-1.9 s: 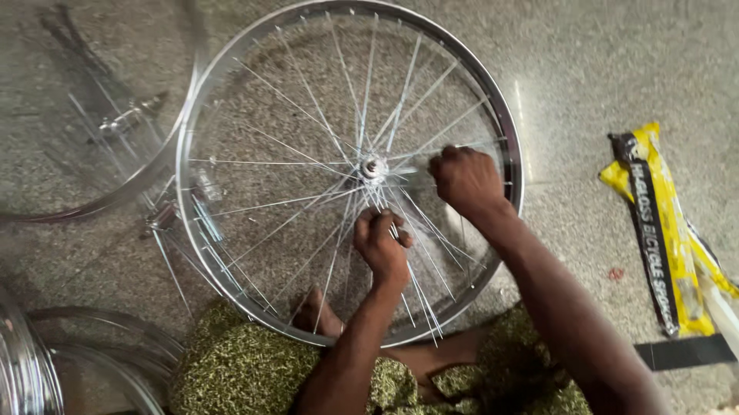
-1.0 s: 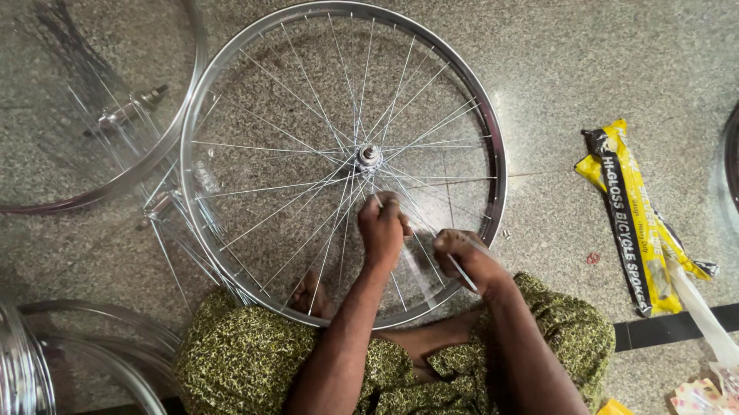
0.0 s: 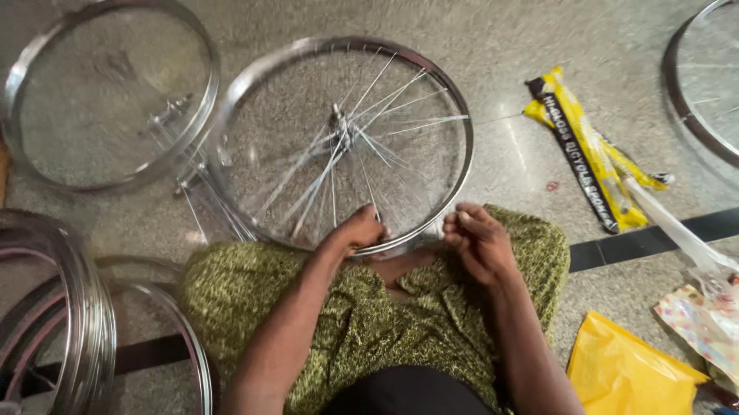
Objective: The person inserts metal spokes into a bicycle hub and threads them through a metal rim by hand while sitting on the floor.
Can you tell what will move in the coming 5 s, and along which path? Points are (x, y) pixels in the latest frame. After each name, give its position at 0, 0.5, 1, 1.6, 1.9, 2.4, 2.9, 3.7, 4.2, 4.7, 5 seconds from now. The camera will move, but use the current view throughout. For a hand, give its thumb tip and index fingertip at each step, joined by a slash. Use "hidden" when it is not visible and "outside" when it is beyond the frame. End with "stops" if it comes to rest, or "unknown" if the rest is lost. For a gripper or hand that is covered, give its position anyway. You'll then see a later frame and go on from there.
partly laced bicycle wheel with hub and spokes: (343, 143) (391, 158) (395, 165) (390, 167) (388, 167) (385, 163) (385, 164) (391, 159) stops
left hand: (385, 232)/(382, 229) (446, 231)/(437, 231) (459, 254)/(452, 254) (458, 259)/(450, 261) (454, 259)/(447, 261) (452, 261)/(446, 262) (449, 259)/(444, 259) (453, 262)/(442, 270) (459, 262)/(448, 268) (455, 255)/(450, 263) (458, 261)/(451, 268)
right hand: (465, 213)/(458, 207) (500, 281)/(501, 279) (472, 289)/(472, 286) (463, 281)/(466, 282) (463, 277)/(467, 279) (458, 277)/(461, 277) (455, 276)/(459, 277) (455, 270)/(466, 255) (455, 269)/(467, 250) (455, 266)/(466, 248) (467, 264)/(474, 245)

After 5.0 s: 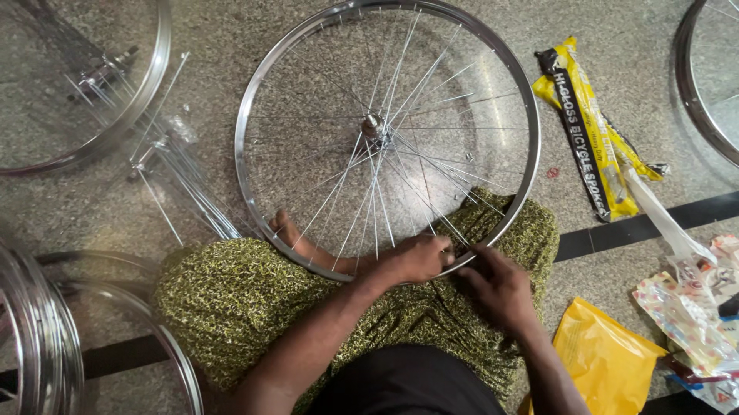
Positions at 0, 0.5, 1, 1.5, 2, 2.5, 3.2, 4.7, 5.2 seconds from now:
partly laced bicycle wheel with hub and spokes: (385, 138) (390, 135) (367, 132) (368, 132) (364, 128) (364, 128) (368, 129) (336, 140) (346, 135)
left hand: (452, 260)/(443, 266) (459, 256)/(456, 260) (412, 261)/(405, 257) (402, 255)/(393, 256) (429, 251)/(425, 257) (433, 253)/(432, 260) (436, 254)/(432, 260) (235, 13)/(232, 9) (226, 44)/(227, 25)
right hand: (465, 270)/(473, 248) (530, 250)/(521, 244) (475, 248)/(467, 245) (451, 271)/(446, 271) (451, 270)/(444, 265) (442, 267)/(443, 269) (440, 265)/(449, 263) unknown

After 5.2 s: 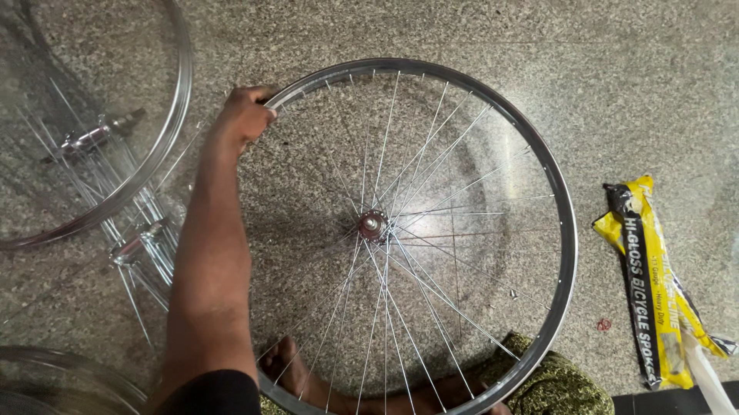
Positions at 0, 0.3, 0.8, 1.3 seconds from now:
left hand: (270, 117)/(275, 93) (240, 112)/(244, 107) (241, 129)/(239, 120) (219, 174)/(214, 158)

